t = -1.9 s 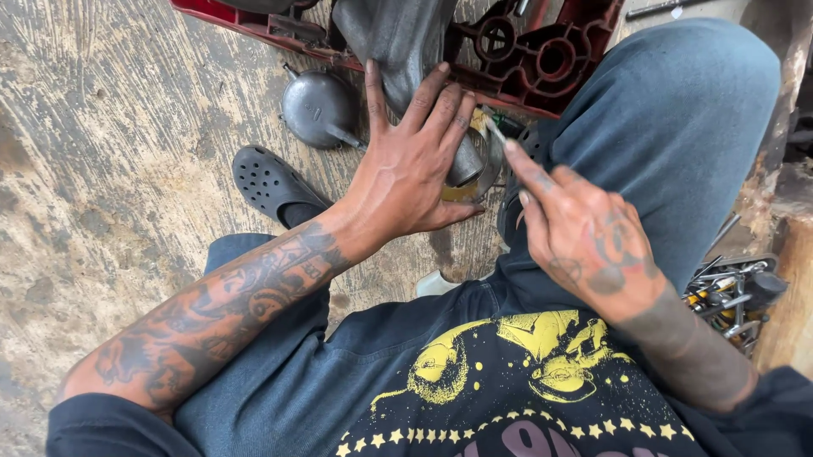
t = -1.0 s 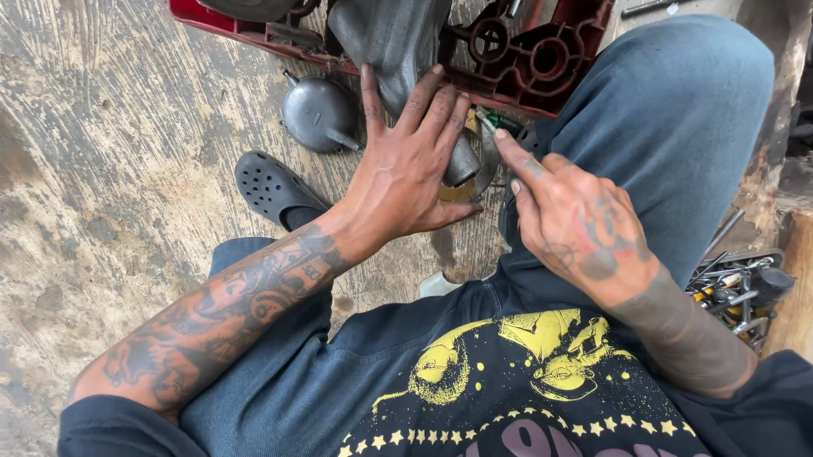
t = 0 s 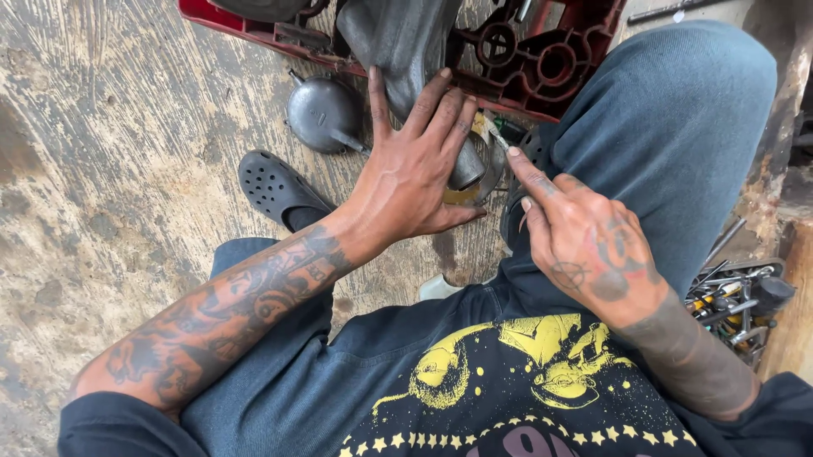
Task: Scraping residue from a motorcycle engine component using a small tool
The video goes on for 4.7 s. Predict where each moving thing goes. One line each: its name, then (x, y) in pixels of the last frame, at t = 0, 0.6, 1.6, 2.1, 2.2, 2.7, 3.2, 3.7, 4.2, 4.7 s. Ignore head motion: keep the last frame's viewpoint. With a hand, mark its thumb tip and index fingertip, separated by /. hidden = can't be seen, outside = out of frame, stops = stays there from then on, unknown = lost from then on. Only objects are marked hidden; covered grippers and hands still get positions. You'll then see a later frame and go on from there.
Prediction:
small metal scraper blade: (502, 141) (502, 133) (499, 141) (494, 125) (499, 143) (492, 128) (495, 134) (496, 148) (497, 140) (492, 134)
right hand: (532, 211)/(512, 149) (529, 195)/(508, 137) (530, 205)/(508, 148) (525, 189)/(503, 132) (530, 204)/(507, 148) (524, 192)/(500, 136) (524, 197)/(503, 139) (527, 212)/(504, 155) (527, 203)/(504, 147) (522, 197)/(501, 141)

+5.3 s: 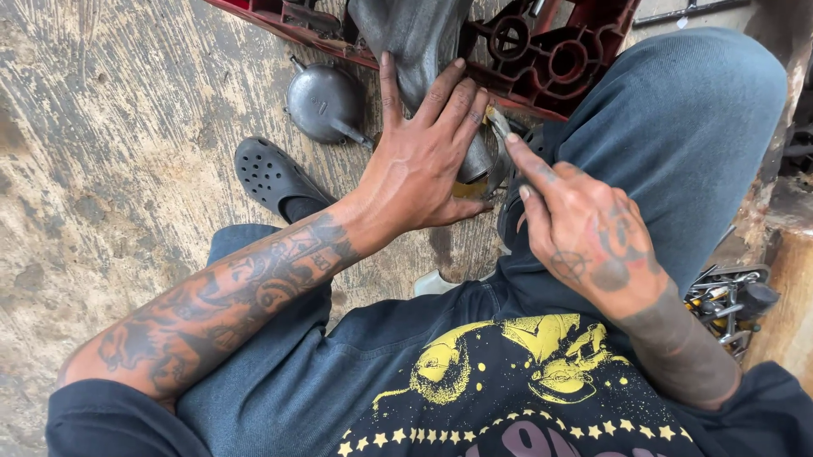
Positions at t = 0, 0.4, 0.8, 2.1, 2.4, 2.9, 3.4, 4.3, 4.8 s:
right hand: (529, 197)/(509, 140) (530, 202)/(510, 145) (529, 191)/(508, 137) (532, 175)/(513, 128) (532, 186)/(510, 131) (532, 189)/(511, 136) (540, 190)/(517, 142) (538, 176)/(515, 126) (544, 187)/(519, 137)

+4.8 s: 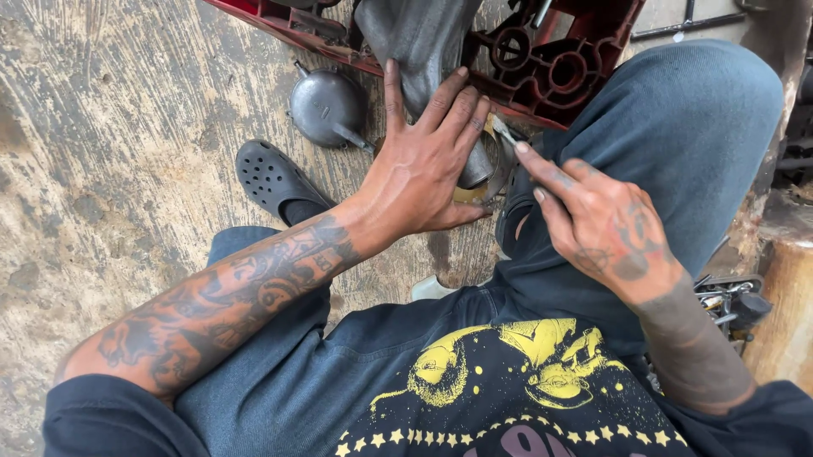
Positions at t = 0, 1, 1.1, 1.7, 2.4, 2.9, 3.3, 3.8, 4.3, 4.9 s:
right hand: (543, 194)/(520, 144) (532, 188)/(513, 147) (533, 197)/(512, 155) (531, 188)/(513, 155) (536, 195)/(517, 146) (530, 182)/(515, 132) (528, 204)/(509, 153) (530, 197)/(511, 147) (528, 187)/(509, 137) (533, 199)/(511, 146)

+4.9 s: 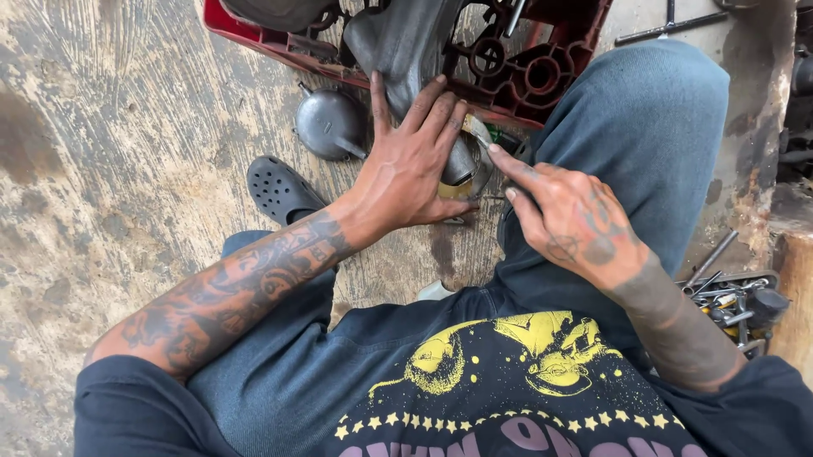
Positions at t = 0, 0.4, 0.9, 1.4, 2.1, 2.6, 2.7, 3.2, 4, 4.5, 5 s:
small metal scraper blade: (484, 138) (481, 131) (483, 133) (485, 136) (480, 121) (481, 132) (480, 127) (483, 131) (479, 129) (482, 136) (479, 136)

